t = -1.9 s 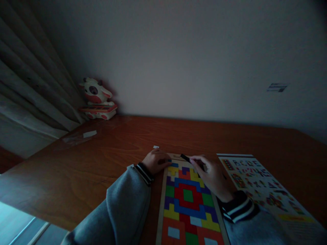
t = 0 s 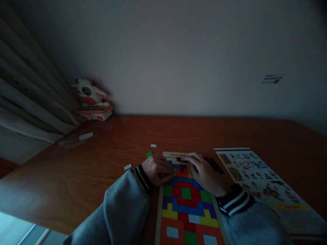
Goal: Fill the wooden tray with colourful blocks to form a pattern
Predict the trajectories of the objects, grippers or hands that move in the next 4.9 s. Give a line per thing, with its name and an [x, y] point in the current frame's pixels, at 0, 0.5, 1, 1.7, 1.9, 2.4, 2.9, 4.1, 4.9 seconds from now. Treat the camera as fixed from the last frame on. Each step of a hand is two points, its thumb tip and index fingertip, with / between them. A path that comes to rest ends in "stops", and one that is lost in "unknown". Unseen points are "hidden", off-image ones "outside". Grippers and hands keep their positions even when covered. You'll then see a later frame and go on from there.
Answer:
black bar block: [182, 160] [202, 152] stops
blue L-shaped block: [174, 165] [174, 165] [173, 163] [174, 164] [174, 164] [175, 165] hidden [197, 149] [211, 151]
small white square block: [128, 167] [128, 167] [128, 167] [128, 167] [128, 167] [128, 167] [128, 167] [136, 161] [154, 145]
left hand: [173, 176]/[176, 175] [170, 164]/[174, 161] [171, 170]/[175, 157] [173, 175]/[176, 159] [171, 163]/[173, 158] [172, 167]/[174, 162] [172, 167]/[178, 164] [134, 164]/[138, 160] [153, 147]/[155, 146]
right hand: [190, 163]/[180, 160] [206, 153]/[202, 151] [181, 168]/[181, 160] [181, 170]/[181, 161] [181, 168]/[182, 161] [183, 165]/[182, 162] [183, 167]/[179, 160] [201, 153]/[198, 148] [214, 153]/[210, 151]

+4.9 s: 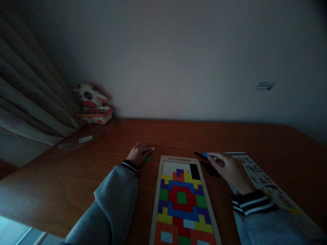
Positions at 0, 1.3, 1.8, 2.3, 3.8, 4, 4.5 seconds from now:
black bar block: [208, 169] [213, 165] [209, 164] [208, 166] [165, 160] [166, 162] [164, 166]
black bar block: [213, 169] [218, 167] [216, 166] [215, 168] [195, 154] [195, 154] [192, 156]
left hand: [152, 151]/[153, 149] [163, 163]/[166, 162] [163, 163]/[166, 162] [163, 163]/[166, 162] [161, 168]/[167, 163] [161, 173]/[169, 168] [159, 178]/[170, 169]
right hand: [210, 158]/[207, 155] [209, 167]/[208, 165] [208, 167]/[208, 165] [208, 169]/[206, 165] [194, 160]/[196, 152] [195, 160]/[196, 152] [192, 161]/[192, 154]

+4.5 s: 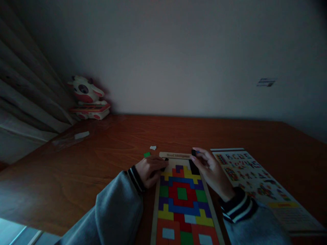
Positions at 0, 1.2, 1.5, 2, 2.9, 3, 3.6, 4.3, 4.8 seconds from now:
black bar block: [200, 152] [200, 152] [200, 152] [200, 152] [200, 152] [200, 152] [197, 152] [192, 146] [168, 163]
black bar block: [194, 152] [168, 163] [168, 163] [165, 164] stops
left hand: [159, 174]/[171, 165] [157, 173]/[169, 167] [156, 172]/[168, 165] [156, 172]/[167, 163] [157, 176]/[169, 167] [158, 175]/[168, 168] [163, 170]/[168, 167] [161, 161]/[166, 159] [161, 162]/[165, 159]
right hand: [193, 157]/[193, 150] [171, 160]/[167, 158] [170, 162]/[168, 158] [172, 162]/[166, 153] [200, 154]/[201, 153] [200, 155]/[200, 155] [197, 153]/[198, 153] [195, 146]/[193, 146] [170, 165]/[166, 157]

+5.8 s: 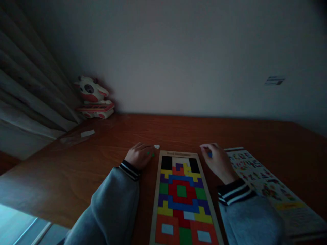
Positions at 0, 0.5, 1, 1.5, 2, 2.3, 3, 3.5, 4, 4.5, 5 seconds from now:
blue L-shaped block: [210, 154] [211, 154] [208, 152] [210, 151] [214, 150] [210, 147] [183, 160] [178, 164] [181, 168] stops
wooden puzzle tray with colourful blocks: [182, 197] [182, 197] [182, 197] [182, 197] [182, 197] [182, 197] [182, 197] [182, 197] [182, 197] [183, 203] [181, 211]
left hand: [153, 153]/[157, 151] [152, 156]/[155, 152] [154, 156]/[157, 153] [155, 157]/[158, 154] [157, 159]/[164, 155] [157, 160]/[166, 156] [157, 160]/[165, 156] [157, 160]/[165, 156] [157, 160]/[165, 156] [157, 161]/[165, 158] [159, 161]/[163, 156]
right hand: [203, 148]/[201, 148] [212, 156]/[211, 153] [211, 154]/[210, 155] [209, 152]/[210, 149] [216, 149]/[214, 152] [213, 147]/[210, 148] [186, 157]/[183, 159] [176, 162]/[176, 161] [184, 159]/[182, 163] [190, 157]/[188, 158] [185, 170]/[187, 162]

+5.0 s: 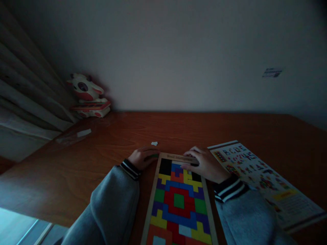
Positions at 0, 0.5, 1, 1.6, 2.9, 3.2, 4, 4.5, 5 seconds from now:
blue L-shaped block: [176, 167] [176, 167] [176, 167] [176, 167] [177, 166] [175, 166] [178, 158] stops
green square block: hidden [170, 154] [179, 155] [189, 156] [176, 156] [175, 154] [173, 152] [174, 151] [177, 158]
small purple block: [178, 171] [178, 171] [178, 171] [178, 171] [178, 171] [178, 171] [176, 169] [175, 168] [177, 157]
left hand: [156, 157]/[160, 152] [171, 157]/[173, 150] [181, 164]/[187, 157] [177, 175]/[180, 172] [175, 158]/[175, 156] [175, 156]/[174, 155] [174, 153]/[173, 154] [174, 153]/[172, 154] [177, 161]/[178, 157]
right hand: [183, 165]/[185, 158] [180, 156]/[178, 155] [184, 156]/[184, 154] [193, 157]/[191, 154] [177, 172]/[179, 165] [179, 168]/[180, 165] [177, 176]/[178, 170] [179, 169]/[181, 168] [185, 162]/[184, 159]

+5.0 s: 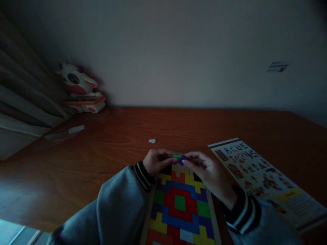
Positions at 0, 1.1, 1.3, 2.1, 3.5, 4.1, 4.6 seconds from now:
green square block: [177, 157] [173, 151] [173, 151] [172, 149] [184, 178] [180, 166] [179, 162]
small purple block: [181, 160] [180, 153] [179, 152] [178, 150] [192, 158] hidden hidden
yellow block: [188, 176] [188, 176] [188, 175] [177, 167] hidden hidden [175, 172]
left hand: [178, 161]/[178, 156] [175, 155]/[176, 153] [175, 154]/[176, 153] [175, 152]/[174, 151] [183, 179]/[187, 179] [179, 167]/[180, 166] [180, 163]/[177, 164]
right hand: [185, 161]/[185, 158] [188, 181]/[190, 171] [188, 176]/[190, 170] [181, 166]/[180, 166] [195, 156]/[193, 155] [188, 175]/[191, 175] [187, 168]/[185, 162]

